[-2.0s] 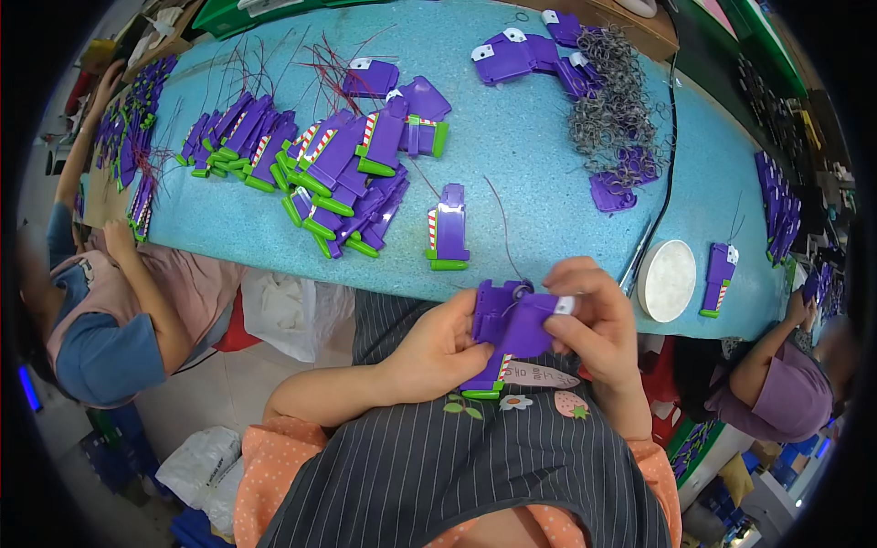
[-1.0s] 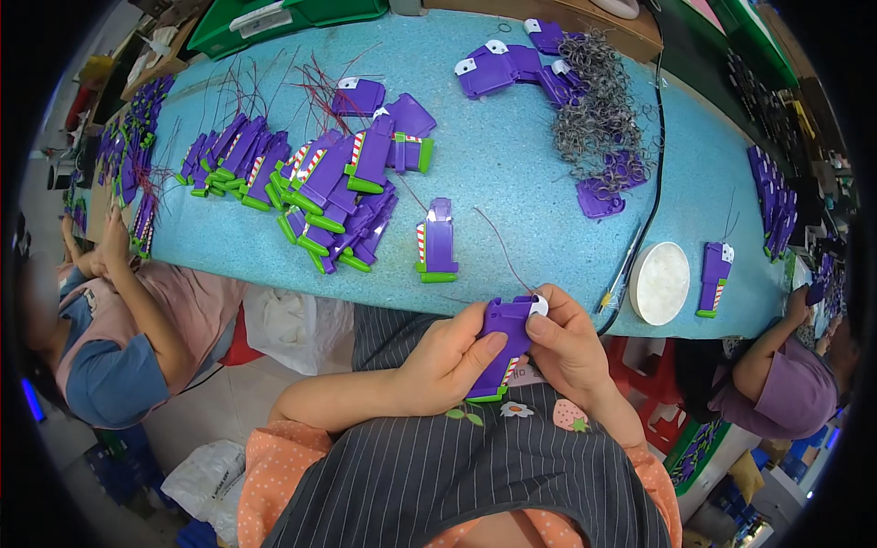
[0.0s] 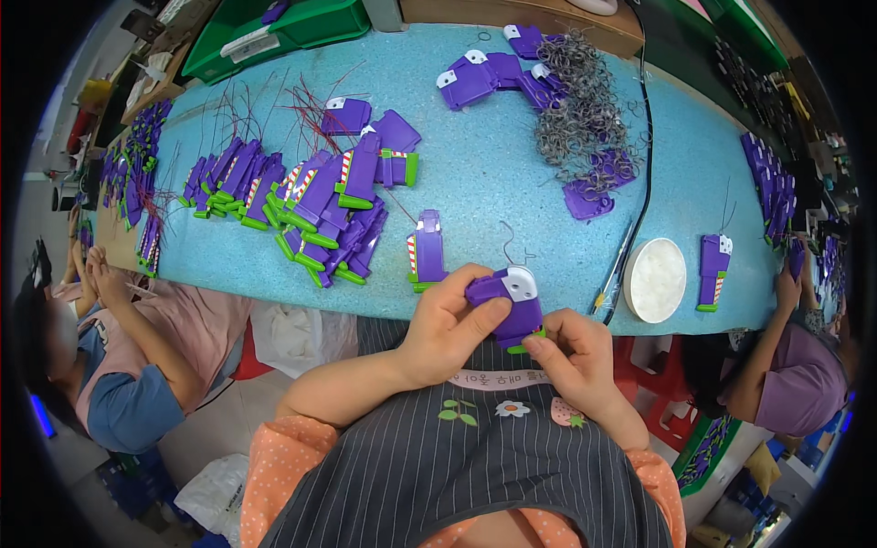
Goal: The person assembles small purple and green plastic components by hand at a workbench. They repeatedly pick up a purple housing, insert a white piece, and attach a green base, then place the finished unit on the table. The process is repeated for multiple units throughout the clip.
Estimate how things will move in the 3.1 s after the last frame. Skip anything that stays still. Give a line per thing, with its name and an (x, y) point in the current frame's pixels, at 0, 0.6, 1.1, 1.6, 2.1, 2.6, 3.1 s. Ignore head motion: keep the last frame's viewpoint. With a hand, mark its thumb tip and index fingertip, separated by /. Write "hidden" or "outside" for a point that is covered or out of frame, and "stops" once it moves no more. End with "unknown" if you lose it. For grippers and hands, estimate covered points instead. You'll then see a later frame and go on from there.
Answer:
purple toy wing with green tip: (518, 321) (518, 327) (572, 323) (567, 346) (572, 346) (708, 281) (707, 280)
purple cover with white corner: (502, 290) (508, 322) (580, 316) (572, 341) (577, 333) (711, 247) (707, 247)
purple cover with white corner: (463, 86) (463, 86) (463, 86) (463, 86) (463, 86) (466, 79) (523, 380)
left hand: (501, 307)/(506, 286) (505, 335)/(512, 306) (546, 353)/(573, 297) (557, 345)/(563, 325) (528, 306)/(538, 278) (445, 106)/(443, 82) (489, 369)/(527, 361)
right hand: (524, 344)/(532, 338) (517, 337)/(529, 318) (575, 333)/(582, 312) (563, 348)/(569, 326) (592, 334)/(594, 318) (723, 240)/(722, 242) (527, 424)/(503, 340)

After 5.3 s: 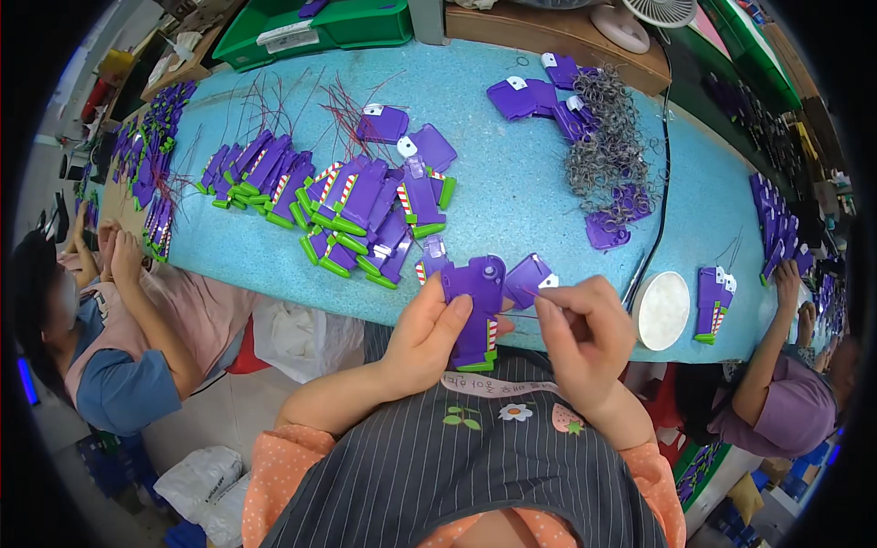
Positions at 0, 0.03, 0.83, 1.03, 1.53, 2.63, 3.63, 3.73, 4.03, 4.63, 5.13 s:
purple toy wing with green tip: (474, 311) (478, 313) (506, 333) (504, 331) (513, 333) (510, 302) (518, 312) (517, 312) (510, 348) (474, 332) (474, 306)
tangled metal springs: hidden hidden hidden hidden hidden hidden hidden hidden hidden (610, 184) (597, 242)
left hand: (473, 301)/(490, 285) (471, 298)/(489, 279) (499, 335)/(517, 312) (495, 335)/(513, 310) (508, 340)/(522, 314) (500, 320)/(501, 289) (511, 329)/(517, 296) (511, 329)/(517, 297) (504, 353)/(520, 341) (473, 332)/(488, 300) (471, 303)/(483, 271)
right hand: (543, 299)/(548, 282) (541, 310)/(550, 297) (548, 309)/(555, 307) (545, 306)/(552, 304) (555, 308)/(561, 312) (526, 312)/(526, 282) (533, 317)/(532, 298) (534, 319)/(530, 305) (578, 313)/(571, 314) (623, 194)/(621, 197) (607, 264)/(613, 263)

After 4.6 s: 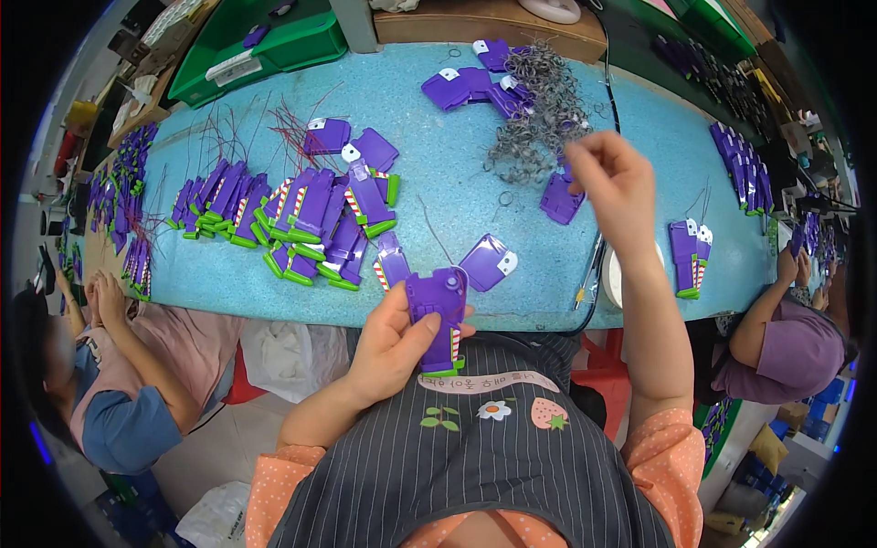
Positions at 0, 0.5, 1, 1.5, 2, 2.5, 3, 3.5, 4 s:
purple toy wing with green tip: (438, 319) (435, 293) (445, 291) (432, 298) (423, 305) (448, 322) (442, 309) (459, 313) (501, 318)
small metal torsion spring: hidden hidden hidden hidden hidden hidden (651, 229) (669, 251) (530, 299)
tangled metal springs: (555, 153) (552, 213) (553, 279) (545, 252) hidden hidden hidden hidden hidden
left hand: (437, 319)/(449, 286) (430, 290)/(440, 258) (440, 289)/(446, 258) (426, 293)/(435, 263) (419, 305)/(431, 274) (445, 324)/(455, 285) (437, 313)/(451, 278) (455, 318)/(466, 284) (495, 324)/(512, 283)
right hand: (569, 160)/(569, 165) (566, 233)/(572, 231) (552, 285)/(561, 275) (552, 247)/(550, 254) outside (516, 205)/(534, 198) (658, 237)/(664, 237) (675, 264)/(679, 265) (544, 305)/(541, 303)

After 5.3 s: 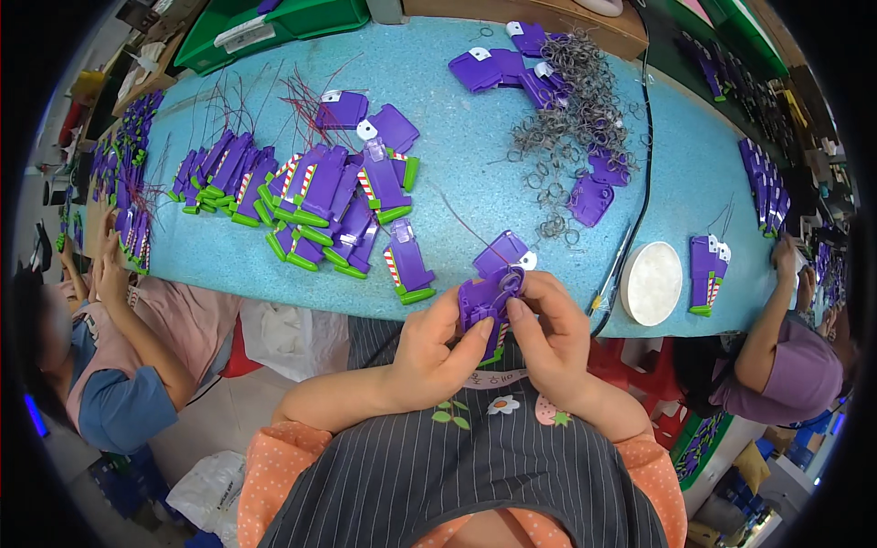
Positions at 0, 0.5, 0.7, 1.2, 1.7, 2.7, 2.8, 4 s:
purple cover with white corner: (504, 256) (503, 257) (549, 280) (496, 330) (506, 325) (482, 284) (481, 283) (699, 251)
purple toy wing with green tip: (489, 310) (466, 344) (469, 349) (484, 372) (490, 364) (503, 314) (500, 314) (699, 283)
purple cover with white corner: (391, 129) (391, 129) (391, 129) (391, 129) (391, 129) (391, 129) (391, 129) (497, 279)
small metal torsion spring: (508, 282) (482, 299) (486, 304) hidden hidden hidden hidden hidden
left hand: (485, 323)/(495, 288) (464, 340)/(476, 302) (469, 358)/(481, 308) (488, 369)/(507, 316) (496, 344)/(502, 326) (481, 293)/(488, 277) (478, 290)/(486, 274) (485, 326)/(492, 218)
right hand: (511, 305)/(508, 288) (506, 270)/(534, 240) (552, 284)/(568, 268) (509, 327)/(503, 301) (522, 325)/(527, 292) (509, 337)/(509, 331) (509, 335)/(510, 330) (621, 307)/(668, 251)

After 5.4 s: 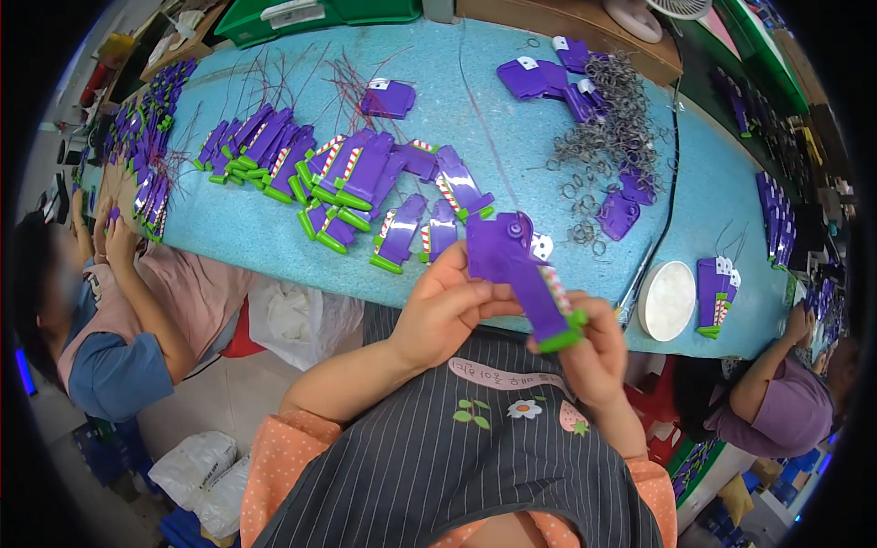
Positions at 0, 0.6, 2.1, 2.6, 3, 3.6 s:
purple toy wing with green tip: (523, 278) (504, 341) (497, 317) (502, 323) (505, 327) (505, 316)
left hand: (482, 276)/(501, 238) (513, 323)/(522, 321) (493, 320)/(512, 297) (500, 326)/(515, 305) (503, 330)/(518, 310) (500, 326)/(513, 301)
right hand: (579, 344)/(568, 314) (558, 221)/(535, 209) (535, 295)/(547, 288) (542, 302)/(555, 300) (544, 304)/(557, 309) (535, 307)/(553, 302)

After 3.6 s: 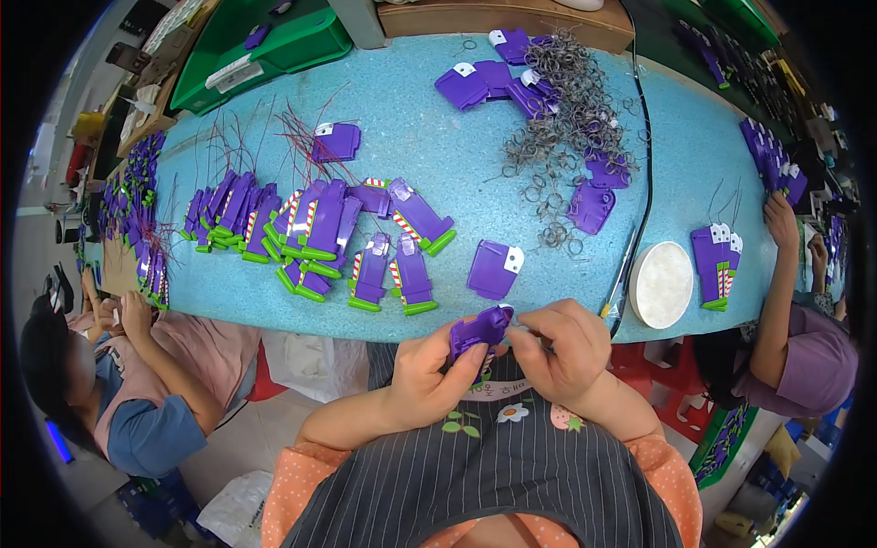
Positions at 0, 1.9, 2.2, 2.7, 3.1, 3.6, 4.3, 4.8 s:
purple toy wing with green tip: (480, 338) (468, 327) (482, 322) (483, 327) (487, 339) (479, 344) (483, 344) (516, 347)
small metal torsion spring: hidden hidden hidden hidden hidden hidden (690, 280) (548, 328)
left hand: (478, 347)/(489, 320) (474, 337)/(473, 306) (483, 337)/(477, 308) (483, 336)/(488, 311) (488, 347)/(499, 325) (477, 339)/(490, 311) (480, 347)/(495, 314) (510, 354)/(530, 314)
right hand: (508, 325)/(524, 318) (505, 322)/(506, 278) (506, 325)/(491, 302) (516, 324)/(508, 321) (527, 333)/(528, 332) (615, 271)/(613, 260) (698, 298)/(703, 292) (560, 340)/(559, 331)

